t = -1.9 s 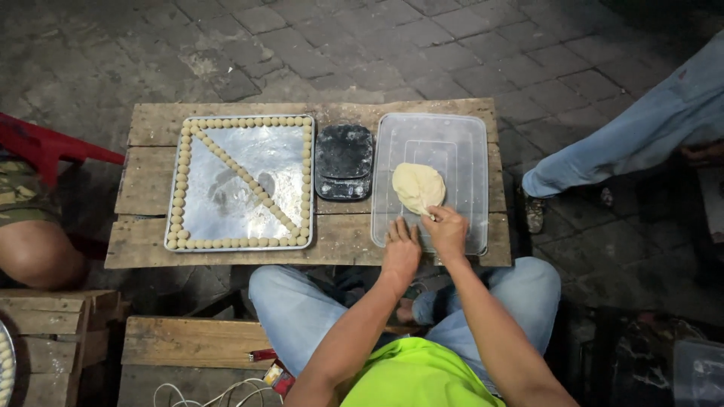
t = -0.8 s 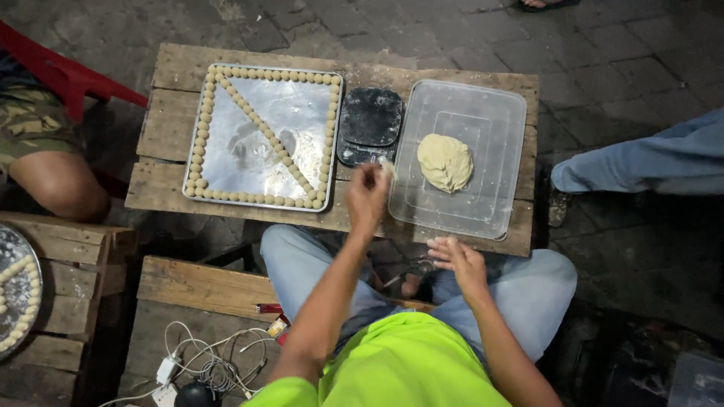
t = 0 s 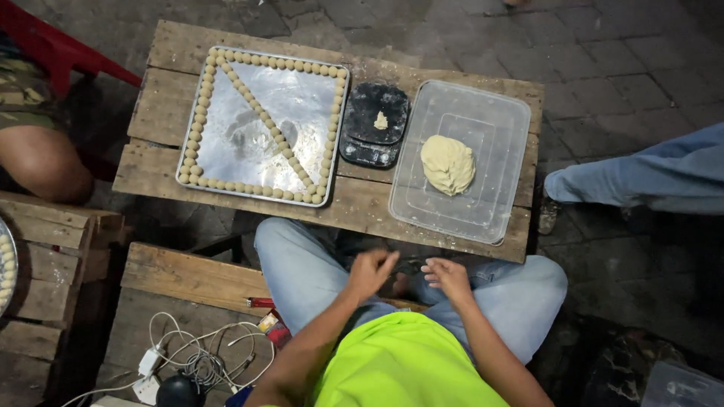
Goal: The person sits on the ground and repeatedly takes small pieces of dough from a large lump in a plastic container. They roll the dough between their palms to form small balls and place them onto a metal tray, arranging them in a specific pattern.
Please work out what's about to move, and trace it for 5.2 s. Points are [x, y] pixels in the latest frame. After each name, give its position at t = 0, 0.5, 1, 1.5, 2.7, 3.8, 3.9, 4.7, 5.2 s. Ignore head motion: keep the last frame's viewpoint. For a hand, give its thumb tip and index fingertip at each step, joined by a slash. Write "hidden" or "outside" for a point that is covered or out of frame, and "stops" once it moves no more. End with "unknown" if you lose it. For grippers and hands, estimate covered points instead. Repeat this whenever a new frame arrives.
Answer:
small dough piece: [381, 120] [381, 120] [381, 120] [381, 120] [381, 120] [383, 121] [382, 120] [414, 239] [424, 243]
left hand: [397, 255]/[390, 264] [391, 269]/[377, 277] [420, 208]/[420, 202] [445, 170]/[441, 172] [388, 191]/[385, 186] [391, 124]/[369, 111] [388, 123]/[372, 116] [422, 244]/[416, 233] [420, 244]/[418, 232]
right hand: [429, 264]/[427, 261] [421, 270]/[420, 267] [421, 269]/[425, 265] [424, 269]/[429, 264] [422, 271]/[420, 265] [420, 269]/[420, 266] [420, 269]/[420, 265] [425, 243]/[426, 236] [420, 249]/[425, 240]

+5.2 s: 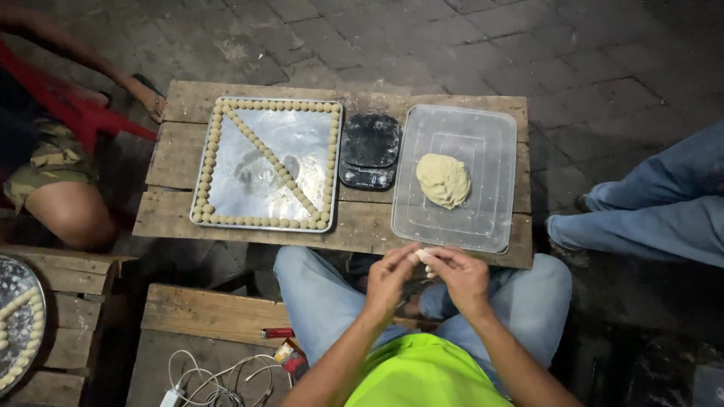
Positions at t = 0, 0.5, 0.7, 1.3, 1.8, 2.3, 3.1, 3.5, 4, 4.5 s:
small dough piece: [424, 256] hidden hidden hidden hidden hidden hidden [263, 237] [201, 210] hidden
left hand: [419, 256]/[416, 244] [399, 266]/[435, 247] [423, 272]/[428, 274] [388, 262]/[415, 239] [369, 250]/[395, 225] [360, 249]/[391, 226] [404, 273]/[409, 271] [272, 236]/[269, 230] [213, 209]/[199, 198] [213, 204]/[212, 201]
right hand: [420, 260]/[423, 251] [414, 275]/[415, 227] [404, 274]/[401, 227] [375, 287]/[369, 237] [351, 319]/[340, 276] [362, 304]/[357, 259] [395, 287]/[391, 249] [412, 292]/[411, 286] [417, 295]/[419, 295] [416, 293]/[420, 291]

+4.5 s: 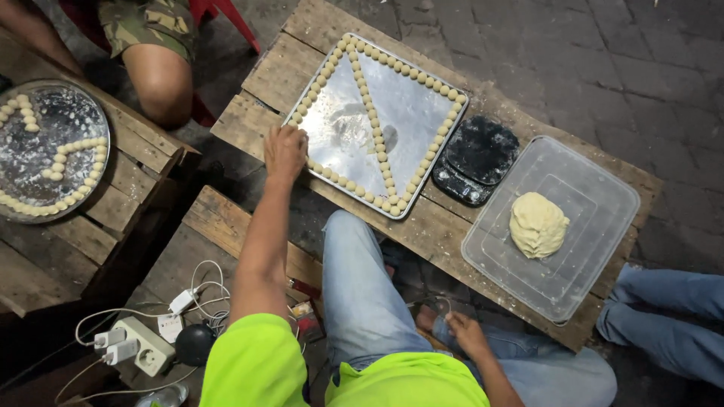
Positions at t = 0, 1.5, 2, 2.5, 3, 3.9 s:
small dough piece: hidden hidden hidden hidden [533, 262] [498, 149]
left hand: [302, 141]/[303, 136] [465, 273]/[475, 249] [495, 276]/[502, 262] [496, 272]/[502, 261] [515, 280]/[513, 259] [494, 151]/[492, 146]
right hand: [447, 315]/[449, 313] [530, 268]/[543, 264] [523, 245]/[543, 235] [530, 248]/[544, 243] [543, 269]/[541, 261] [487, 310]/[480, 304]

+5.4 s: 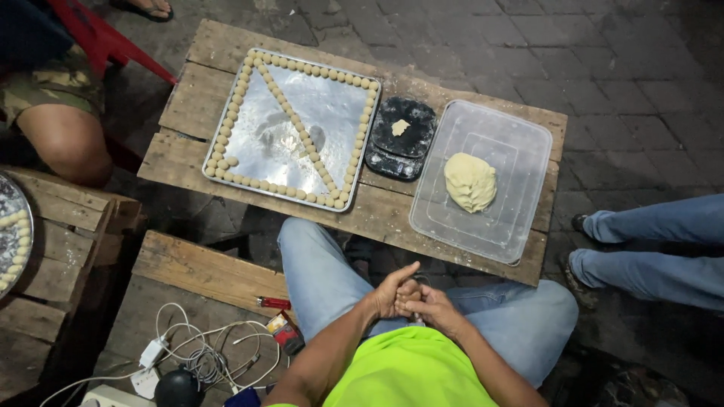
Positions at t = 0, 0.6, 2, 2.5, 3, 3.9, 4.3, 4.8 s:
small dough piece: [399, 127] [399, 127] [428, 240] [420, 254] [425, 234] [402, 130] stops
left hand: [416, 262]/[397, 292] [401, 236]/[398, 263] [428, 245]/[427, 237] [430, 258]/[427, 247] [422, 237]/[422, 228] [406, 148]/[397, 137] [410, 233]/[403, 237] [396, 169]/[393, 169]
right hand: [405, 306]/[403, 293] [420, 280]/[423, 291] [436, 244]/[440, 236] [432, 254]/[434, 249] [458, 218]/[463, 215] [437, 271]/[433, 265] [425, 293]/[423, 288] [427, 292]/[425, 287]

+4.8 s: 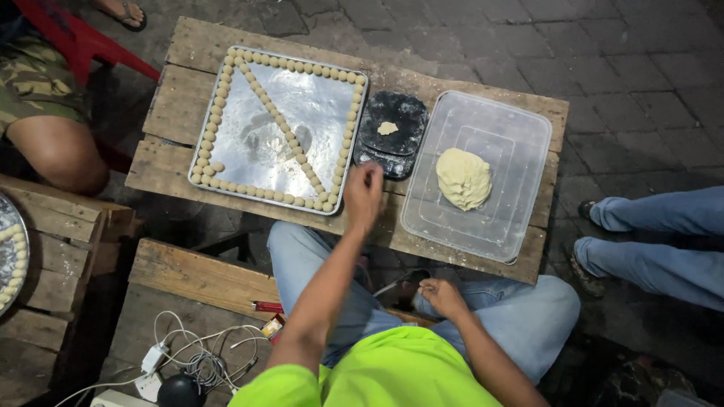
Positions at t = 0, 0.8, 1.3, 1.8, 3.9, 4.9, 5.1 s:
small dough piece: [387, 128] [427, 219] [418, 257] hidden hidden [212, 167] hidden
left hand: [381, 169]/[379, 169] [422, 218]/[422, 210] [419, 258]/[424, 243] [414, 247]/[435, 234] [409, 270]/[413, 255] [225, 164]/[208, 144] [225, 168]/[212, 143]
right hand: [422, 289]/[421, 283] [440, 246]/[446, 234] [424, 260]/[425, 255] [419, 282]/[422, 236] [396, 281]/[397, 230] [415, 283]/[414, 274] [416, 283]/[416, 274]

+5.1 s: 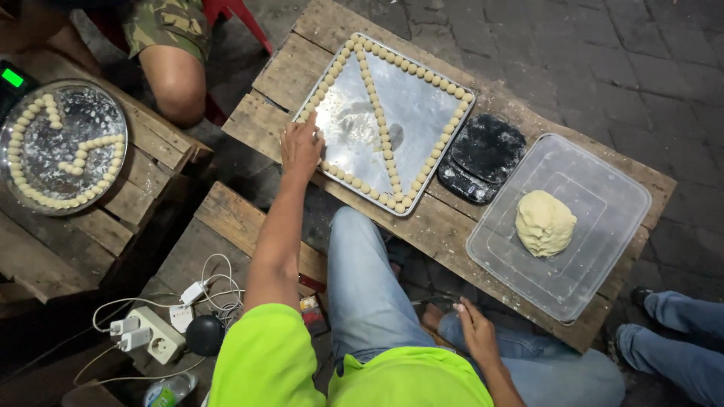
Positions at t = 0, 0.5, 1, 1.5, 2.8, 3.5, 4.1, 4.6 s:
small dough piece: hidden hidden hidden hidden [524, 256] [506, 236] [498, 152] [494, 152]
left hand: [318, 140]/[316, 114] [318, 141]/[320, 132] [318, 140]/[318, 143] [440, 230]/[449, 209] [500, 268]/[505, 254] [511, 234]/[511, 230] [504, 158]/[495, 146] [474, 253]/[458, 266]
right hand: [461, 308]/[460, 299] [459, 309]/[458, 301] [457, 310]/[459, 299] [532, 264]/[548, 259] [524, 262]/[531, 257] [538, 270]/[528, 264] [488, 305]/[484, 299] [461, 317]/[458, 315]

